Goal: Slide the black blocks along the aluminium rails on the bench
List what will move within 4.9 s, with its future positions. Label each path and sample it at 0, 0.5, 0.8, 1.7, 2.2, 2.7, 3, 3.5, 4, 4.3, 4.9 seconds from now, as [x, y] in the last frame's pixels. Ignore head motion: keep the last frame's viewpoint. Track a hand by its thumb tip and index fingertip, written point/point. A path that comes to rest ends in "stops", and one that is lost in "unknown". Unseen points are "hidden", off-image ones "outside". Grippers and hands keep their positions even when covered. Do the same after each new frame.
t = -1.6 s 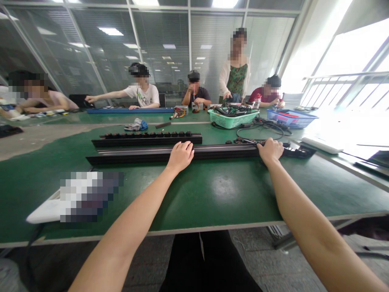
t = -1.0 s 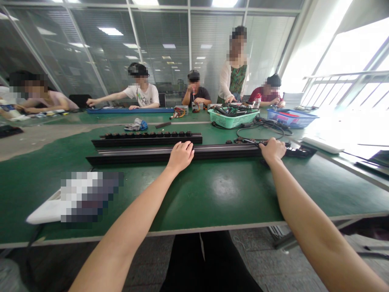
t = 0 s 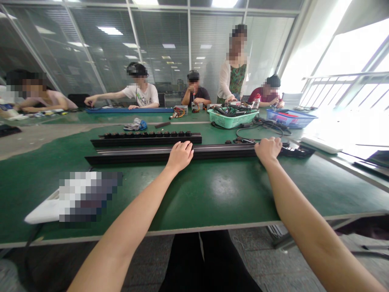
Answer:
black plastic block: [283, 145] [284, 146] [286, 147] [268, 144] [269, 144] [268, 143] [269, 144] [269, 144] [271, 144] [273, 144] [274, 144]
right hand: [259, 143]/[262, 144] [261, 145]/[266, 143] [269, 142]/[267, 142] [270, 143]/[270, 143] [267, 143]/[270, 144] [267, 144]/[269, 144] [267, 144]/[269, 144] [269, 144]/[269, 145] [267, 144]/[270, 143] [269, 145]/[272, 144] [271, 145]/[274, 143]

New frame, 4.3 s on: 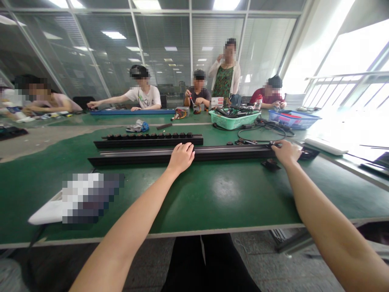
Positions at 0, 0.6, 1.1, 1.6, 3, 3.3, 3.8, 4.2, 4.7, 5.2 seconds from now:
black plastic block: [276, 145] [277, 145] [279, 145] [281, 145] [287, 146] [292, 146] [293, 146] [293, 146] hidden hidden
right hand: [272, 146]/[275, 145] [274, 146]/[277, 144] [276, 146]/[278, 144] [279, 146]/[279, 144] [290, 147]/[292, 145] [294, 147]/[299, 145] [285, 152]/[295, 149] unknown

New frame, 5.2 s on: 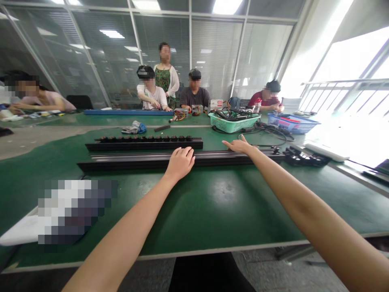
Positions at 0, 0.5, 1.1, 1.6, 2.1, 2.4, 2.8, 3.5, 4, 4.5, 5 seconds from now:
black plastic block: hidden hidden hidden hidden hidden hidden hidden [184, 152] [185, 152] [190, 152] [192, 154]
left hand: [194, 157]/[195, 152] [194, 157]/[195, 151] [193, 157]/[195, 151] [193, 157]/[195, 151] [193, 157]/[195, 152] [194, 157]/[195, 152] [192, 157]/[195, 152] [179, 152]/[181, 152] [180, 153]/[182, 149] stops
right hand: [223, 144]/[229, 153] [249, 141]/[254, 151] [263, 167]/[258, 154] [286, 162]/[289, 150] [243, 142]/[239, 144] [247, 139]/[253, 144] [232, 137]/[233, 141] [184, 153]/[182, 153] [186, 153]/[184, 155] [187, 154]/[192, 152] [189, 155]/[192, 154]

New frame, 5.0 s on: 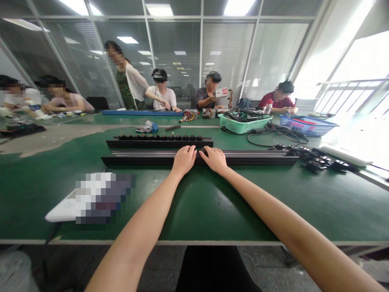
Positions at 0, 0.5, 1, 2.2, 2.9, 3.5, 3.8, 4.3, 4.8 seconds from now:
right hand: [201, 152]/[204, 152] [203, 151]/[205, 152] [205, 151]/[207, 152] [206, 150]/[208, 153] [206, 151]/[209, 153] [210, 151]/[212, 153] stops

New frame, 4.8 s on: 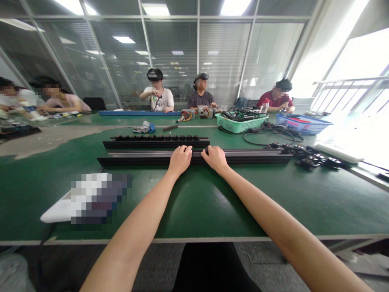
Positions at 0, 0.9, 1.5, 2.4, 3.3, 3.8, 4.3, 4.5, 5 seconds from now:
right hand: [205, 150]/[208, 152] [206, 150]/[206, 150] [207, 150]/[206, 151] [208, 150]/[208, 151] [209, 150]/[210, 151] [210, 150]/[211, 151] [212, 150]/[213, 151] stops

